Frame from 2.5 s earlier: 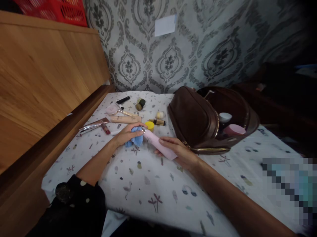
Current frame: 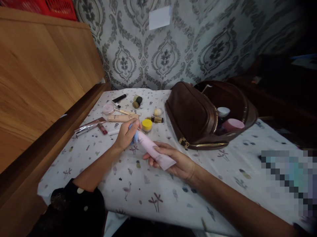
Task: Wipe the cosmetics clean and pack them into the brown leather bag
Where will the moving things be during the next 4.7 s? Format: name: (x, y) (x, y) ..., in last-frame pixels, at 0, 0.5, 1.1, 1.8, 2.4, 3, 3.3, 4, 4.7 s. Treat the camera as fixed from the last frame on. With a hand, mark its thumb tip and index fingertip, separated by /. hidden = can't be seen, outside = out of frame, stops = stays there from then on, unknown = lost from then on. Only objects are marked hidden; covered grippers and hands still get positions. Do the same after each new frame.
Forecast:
pink cosmetic tube: (155, 151) (150, 153) (153, 147) (158, 140) (146, 131) (149, 124) (147, 126) (150, 121) (199, 123)
blue wiping cloth: (135, 135) (139, 135) (147, 138) (145, 143) (124, 125) (157, 147) (148, 137) (148, 142) (146, 128)
left hand: (139, 120)/(141, 129) (139, 119)/(142, 119) (158, 137)/(154, 130) (154, 148)/(151, 142) (134, 114)/(129, 117) (159, 134)/(157, 135) (145, 121)/(147, 123) (155, 135)/(151, 129) (155, 116)/(150, 118)
right hand: (152, 148)/(145, 145) (148, 155)/(142, 149) (149, 150)/(158, 155) (167, 131)/(165, 129) (158, 136)/(161, 137) (160, 136)/(162, 138) (157, 140)/(160, 143) (158, 137)/(163, 136) (222, 122)/(201, 125)

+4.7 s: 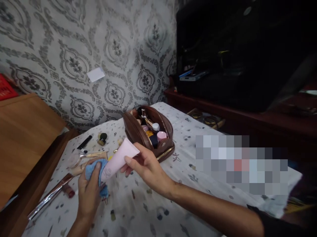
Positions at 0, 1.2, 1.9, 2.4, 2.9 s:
pink cosmetic tube: (117, 161) (195, 115) (145, 115) (138, 113) hidden
blue wiping cloth: (98, 175) (142, 135) (138, 137) stops
left hand: (100, 161)/(102, 161) (145, 132)/(149, 127) (140, 136)/(145, 129) unknown
right hand: (123, 158)/(126, 158) (206, 111)/(198, 122) (146, 111)/(145, 115) (143, 123)/(137, 120) (140, 120)/(134, 117)

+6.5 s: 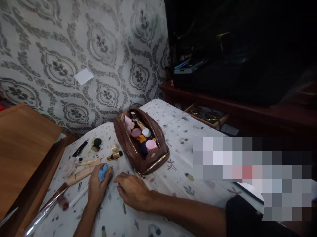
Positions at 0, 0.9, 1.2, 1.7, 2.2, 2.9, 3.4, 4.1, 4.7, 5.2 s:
blue wiping cloth: (103, 173) (104, 174) (108, 172) (110, 173) (110, 176) (107, 181) (104, 177) (104, 176) (104, 181) (104, 178)
left hand: (110, 168)/(106, 164) (106, 170)/(109, 179) (104, 170)/(110, 169) (106, 168)/(114, 168) (106, 166)/(114, 174) (99, 169)/(115, 177) (102, 173)/(113, 178) (102, 169)/(111, 178) (103, 173)/(112, 177) (102, 175)/(114, 172)
right hand: (118, 187)/(113, 183) (115, 190)/(114, 177) (109, 195)/(111, 179) (110, 191)/(112, 177) (113, 189)/(112, 177) (111, 184)/(113, 170) (109, 187)/(117, 172) (112, 189)/(114, 174) (112, 188)/(114, 173) (112, 192)/(115, 178)

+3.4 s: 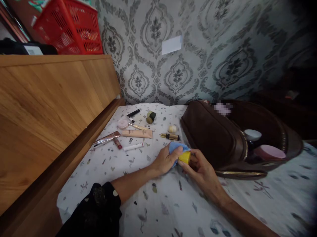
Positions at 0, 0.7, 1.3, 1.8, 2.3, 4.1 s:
blue wiping cloth: (176, 149) (173, 149) (177, 153) (177, 151) (188, 167) (217, 145)
small jar with yellow lid: (184, 157) (184, 160) (188, 159) (187, 161) (192, 169) outside
left hand: (182, 146)/(181, 156) (178, 142)/(176, 155) (186, 147)/(181, 155) (184, 148)/(183, 152) (196, 172)/(196, 159) (228, 141)/(234, 135)
right hand: (178, 161)/(183, 154) (180, 165)/(180, 153) (183, 165)/(183, 152) (181, 167)/(182, 158) (179, 173)/(185, 168) (276, 162)/(285, 140)

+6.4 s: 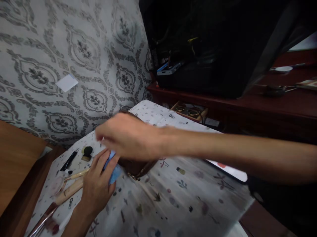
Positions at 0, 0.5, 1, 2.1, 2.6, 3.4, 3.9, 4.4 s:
blue wiping cloth: (113, 168) (115, 168) (112, 190) (74, 179) (75, 178) (95, 200) (95, 198) (79, 200)
small beige tube with silver cap: (76, 175) (76, 175) (76, 175) hidden hidden (109, 168) (116, 183) (110, 177)
left hand: (109, 171)/(121, 152) (109, 172)/(122, 151) (109, 190)/(114, 183) (72, 184)/(75, 174) (77, 178)/(76, 173) (96, 187)/(98, 183) (94, 191)/(91, 176) (79, 188)/(83, 187)

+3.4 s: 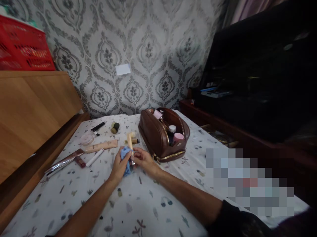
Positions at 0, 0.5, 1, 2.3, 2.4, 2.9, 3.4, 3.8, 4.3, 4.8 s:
blue wiping cloth: (126, 159) (127, 157) (112, 153) (112, 155) (112, 155) (121, 167) (124, 163) (119, 162) (119, 161) (115, 159)
small beige tube with silver cap: (131, 146) (133, 160) (128, 153) (128, 150) (128, 150) (141, 147) (135, 161) (136, 165) (134, 166) (133, 164)
left hand: (131, 150)/(129, 149) (129, 152)/(127, 142) (117, 145)/(116, 147) (115, 145)/(114, 147) (115, 144)/(114, 147) (130, 152)/(129, 160) (133, 155)/(135, 152) (125, 152)/(131, 153) (125, 154)/(125, 154) (121, 147)/(121, 148)
right hand: (130, 158)/(130, 152) (128, 162)/(127, 157) (129, 165)/(129, 152) (131, 155)/(134, 152) (131, 154)/(135, 153) (133, 150)/(135, 150) (127, 161)/(130, 162) (129, 159)/(127, 166) (126, 160)/(129, 165) (128, 158)/(126, 166)

